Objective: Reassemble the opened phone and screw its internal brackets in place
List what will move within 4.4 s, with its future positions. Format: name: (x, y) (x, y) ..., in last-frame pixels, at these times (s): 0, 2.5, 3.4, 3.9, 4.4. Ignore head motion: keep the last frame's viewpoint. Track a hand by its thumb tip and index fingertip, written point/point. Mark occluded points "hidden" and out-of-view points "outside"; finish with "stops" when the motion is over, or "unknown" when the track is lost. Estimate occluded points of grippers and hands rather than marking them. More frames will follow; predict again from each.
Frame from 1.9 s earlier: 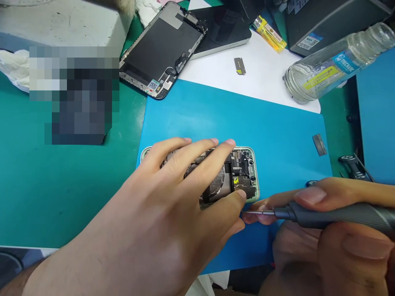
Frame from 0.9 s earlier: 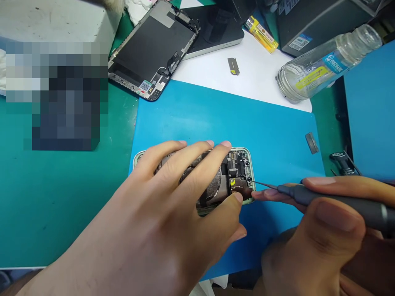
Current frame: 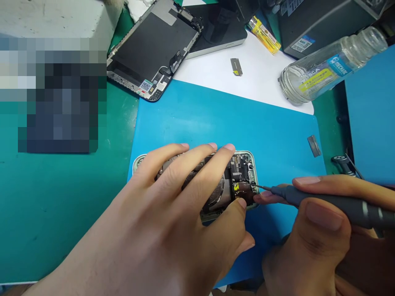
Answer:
gray knurled metal screwdriver: hidden hidden (316, 206) (324, 207) (314, 207)
dark screwdriver with white rings: (346, 210) (362, 205) hidden hidden hidden
left hand: (231, 215)/(237, 201) (248, 227)/(242, 202) (250, 241)/(240, 206) (232, 224)/(243, 202) (215, 212)/(242, 200)
right hand: (323, 183)/(304, 179) (316, 218)/(394, 160) (326, 207)/(353, 147) (326, 203)/(359, 149) (298, 208)/(349, 150)

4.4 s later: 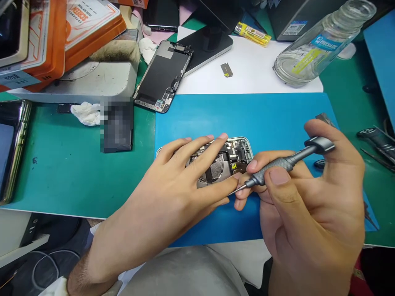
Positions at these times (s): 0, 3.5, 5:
left hand: (218, 186)/(240, 176) (229, 197)/(245, 183) (221, 191)/(236, 182)

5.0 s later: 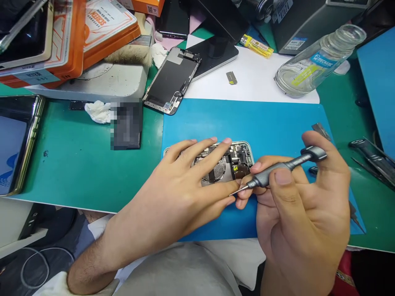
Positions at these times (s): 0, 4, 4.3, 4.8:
gray knurled metal screwdriver: (279, 170) outside (378, 166) hidden
left hand: (223, 191)/(237, 183) (221, 189)/(241, 177) (215, 196)/(243, 165) unknown
right hand: (270, 166)/(306, 132) (375, 166)/outside (358, 197)/(362, 173) unknown

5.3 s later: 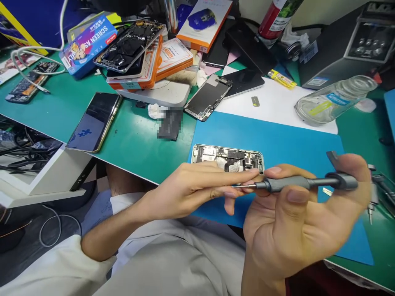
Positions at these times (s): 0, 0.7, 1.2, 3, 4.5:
gray knurled metal screwdriver: (296, 184) (298, 187) (298, 185) (371, 191) (371, 191)
left hand: (237, 197)/(267, 167) (238, 200)/(262, 171) (238, 203)/(260, 168) (244, 194)/(258, 178) (177, 157)/(195, 145)
right hand: (291, 176)/(346, 156) (277, 176)/(335, 160) (281, 171)/(330, 157) (296, 184)/(346, 168) unknown

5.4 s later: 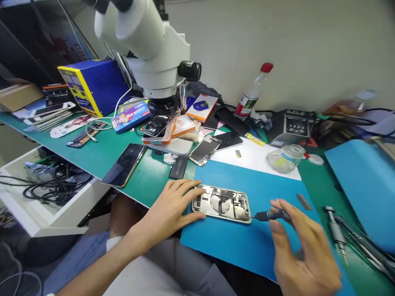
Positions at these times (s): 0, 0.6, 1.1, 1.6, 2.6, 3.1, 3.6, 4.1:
dark screwdriver with white rings: (273, 215) (308, 215) (302, 223) stops
black phone battery: (178, 168) (178, 167) (178, 167) (211, 181) (230, 207) (220, 207) (222, 206) (220, 203)
left hand: (204, 214)/(206, 191) (209, 181)/(207, 168) (179, 177)/(173, 165) (195, 195)/(197, 181) (218, 207)/(222, 200) (218, 203)/(221, 200) (219, 205)/(221, 203) (203, 160)/(198, 149)
right hand: (268, 219)/(281, 203) (292, 206)/(301, 197) (315, 215)/(303, 199) (302, 211)/(308, 202) (277, 214)/(270, 200) (230, 205)/(222, 200) (218, 210)/(220, 197) (227, 209)/(230, 195)

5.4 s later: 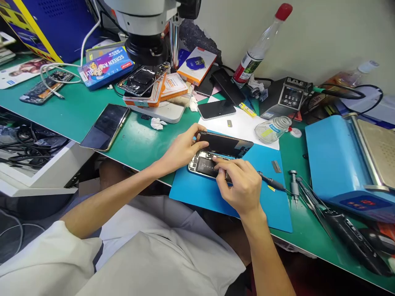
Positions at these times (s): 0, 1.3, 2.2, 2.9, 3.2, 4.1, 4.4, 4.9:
left hand: (208, 142)/(207, 134) (203, 143)/(209, 138) (201, 143)/(207, 139) (201, 144)/(207, 142) (202, 144)/(206, 142) (202, 144)/(207, 142) (201, 145)/(209, 141) (204, 145)/(212, 143)
right hand: (211, 171)/(216, 164) (215, 165)/(209, 162) (216, 162)/(208, 160) (220, 166)/(213, 163) (218, 166)/(212, 164) (217, 165)/(208, 162) (218, 166)/(210, 164) (252, 174)/(245, 172)

